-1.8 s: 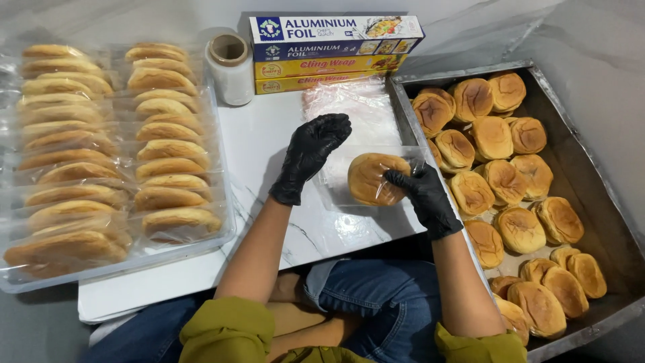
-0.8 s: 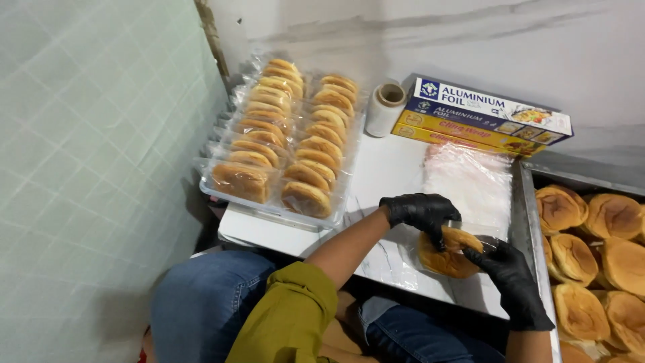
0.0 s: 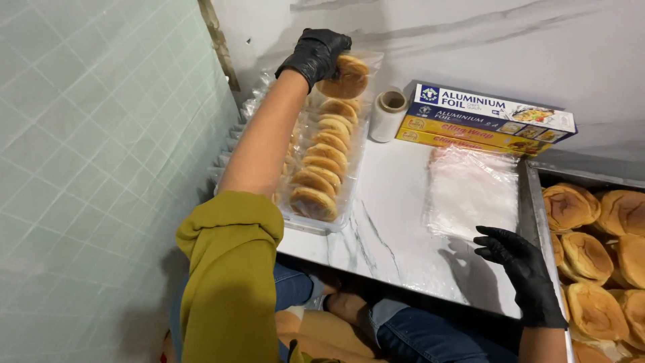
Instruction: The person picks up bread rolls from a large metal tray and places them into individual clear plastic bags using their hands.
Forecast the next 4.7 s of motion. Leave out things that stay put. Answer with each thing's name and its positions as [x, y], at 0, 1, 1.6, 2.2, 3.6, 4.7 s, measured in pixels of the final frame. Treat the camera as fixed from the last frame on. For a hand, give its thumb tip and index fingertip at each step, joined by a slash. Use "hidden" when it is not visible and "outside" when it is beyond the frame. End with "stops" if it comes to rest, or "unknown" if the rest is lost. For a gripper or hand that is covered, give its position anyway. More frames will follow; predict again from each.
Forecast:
bread roll in clear bag: [344, 77] [346, 81] [349, 74] [351, 70] stops
left hand: [334, 76]/[336, 58] [342, 86]/[345, 57] [344, 75]/[344, 48] [343, 70]/[344, 45] [310, 33]/[303, 25] [436, 187]/[431, 158]
right hand: [489, 242]/[481, 228] [490, 245]/[480, 230] [487, 248]/[477, 233] [486, 248]/[477, 235] [481, 258]/[470, 246] [481, 246]/[479, 238]

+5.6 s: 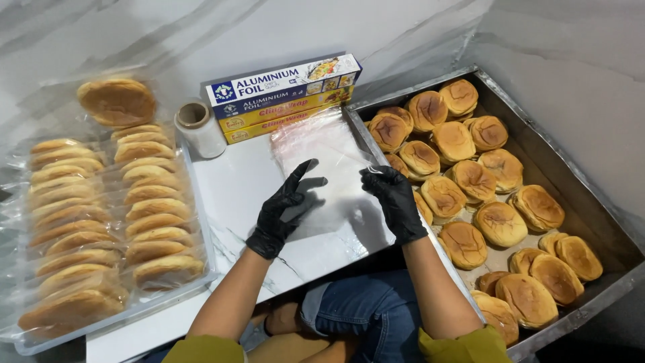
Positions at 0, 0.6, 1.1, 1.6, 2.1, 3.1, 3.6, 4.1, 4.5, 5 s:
clear plastic zip bag: [331, 187] [331, 210] [339, 211] [345, 213] [340, 210] [339, 225] stops
left hand: [302, 198]/[312, 162] [319, 190]/[313, 181] [325, 193]/[326, 180] [317, 186]/[318, 179] [305, 178]/[304, 173] [315, 193]/[313, 190] [304, 189]/[307, 181] [319, 197]/[315, 193] stops
right hand: [366, 178]/[370, 166] [353, 181]/[353, 175] [369, 171]/[373, 170] [368, 174]/[371, 173] [369, 169]/[371, 171] [363, 180]/[363, 176] [374, 171]/[372, 170] [372, 175]/[372, 172] [433, 161]/[435, 153] [491, 217]/[525, 220]

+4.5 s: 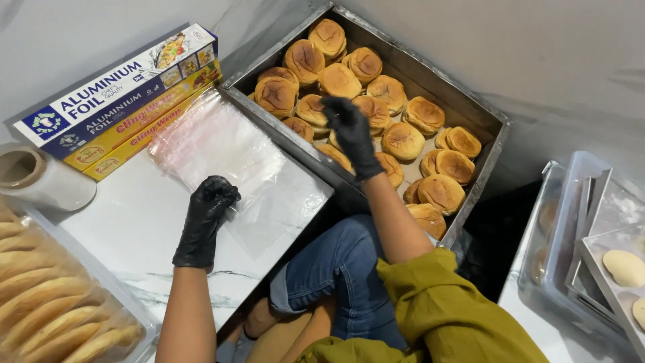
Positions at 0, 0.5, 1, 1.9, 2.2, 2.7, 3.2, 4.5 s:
golden bread roll: [403, 141] [399, 137] [408, 117] [411, 126] [419, 114] [425, 106] [426, 110] [419, 107]
right hand: [323, 108]/[323, 100] [393, 138]/[418, 129] [405, 123]/[413, 113] [405, 137]/[413, 127] [414, 110]/[428, 110] [423, 99]/[434, 94] [430, 97]/[436, 97] [417, 110]/[424, 106]

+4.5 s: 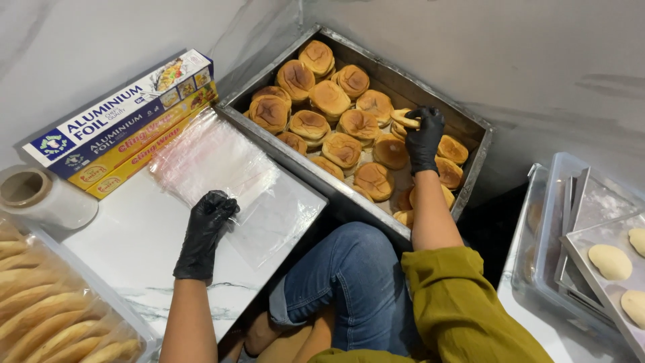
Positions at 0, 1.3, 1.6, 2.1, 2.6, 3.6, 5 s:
golden bread roll: [406, 119] [431, 123] [429, 124] [416, 103] [418, 103] [409, 100] [242, 177]
left hand: [234, 204]/[228, 205] [236, 206]/[229, 205] [235, 204]/[229, 207] [237, 203]/[231, 206] [238, 204]/[232, 205] [225, 200]/[220, 193] [234, 207]/[231, 198]
right hand: [405, 122]/[411, 118] [410, 112]/[408, 113] [415, 106]/[408, 113] [417, 105]/[422, 103] [418, 101]/[423, 100] [405, 111]/[419, 88] [250, 197]/[240, 160]

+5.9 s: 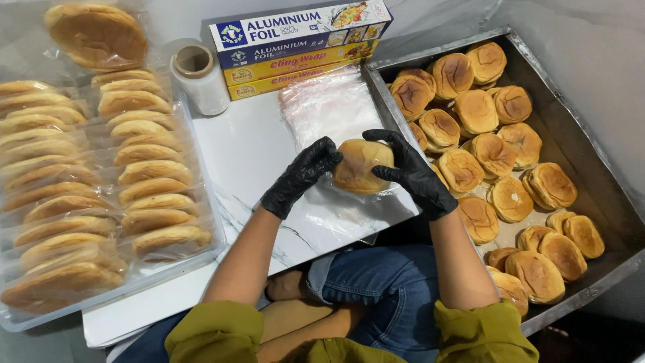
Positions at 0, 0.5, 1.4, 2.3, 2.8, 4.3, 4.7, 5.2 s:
clear plastic zip bag: [358, 194] [353, 198] [351, 195] [353, 195] [354, 181] [351, 164] [347, 162] [373, 146]
golden bread roll: [363, 166] [349, 174] [348, 177] [353, 180] [352, 169] [348, 171] [343, 172] [377, 158]
left hand: [338, 157]/[338, 153] [342, 158]/[329, 155] [333, 148]/[328, 141] [355, 173]/[354, 143] [352, 163]/[346, 130] [329, 134]/[337, 127] [323, 130]/[329, 123] [330, 142]/[324, 110]
right hand: [365, 172]/[368, 134] [364, 167]/[365, 151] [357, 177]/[357, 150] [372, 150]/[372, 148] [384, 143]/[385, 132] [396, 138]/[397, 139] [367, 159]/[374, 138] [409, 131]/[408, 133]

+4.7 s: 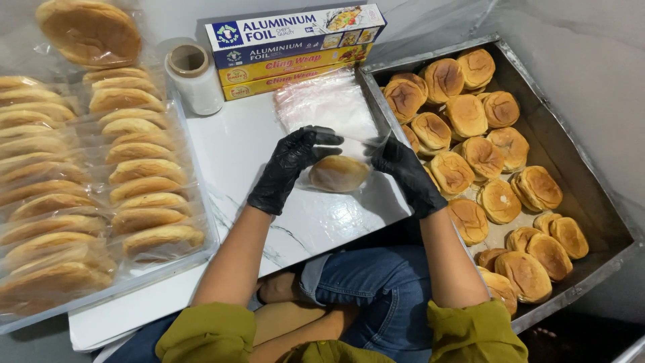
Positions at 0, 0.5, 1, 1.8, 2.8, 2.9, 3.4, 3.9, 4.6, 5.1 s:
clear plastic zip bag: [343, 163] [368, 147] [369, 144] [372, 151] [345, 127] [345, 131] [371, 127] [362, 135] [346, 149] [346, 153]
golden bread roll: [339, 173] [372, 159] [364, 161] [369, 167] [338, 143] [338, 145] [363, 144] [355, 151] [339, 158] [344, 159]
left hand: [319, 131]/[325, 124] [325, 143]/[320, 112] [350, 162]/[346, 146] [360, 176]/[356, 146] [331, 143]/[318, 124] [334, 147]/[321, 125] [337, 162]/[332, 142] [332, 142]/[331, 127] [322, 134]/[332, 133] [324, 131]/[320, 129]
right hand: [362, 161]/[369, 140] [403, 133]/[403, 135] [405, 131]/[414, 128] [413, 132]/[409, 138] [367, 160]/[371, 150] [362, 154]/[365, 139] [371, 135]/[378, 129] [365, 147]/[373, 134] [381, 138]/[380, 135] [383, 139]/[383, 137]

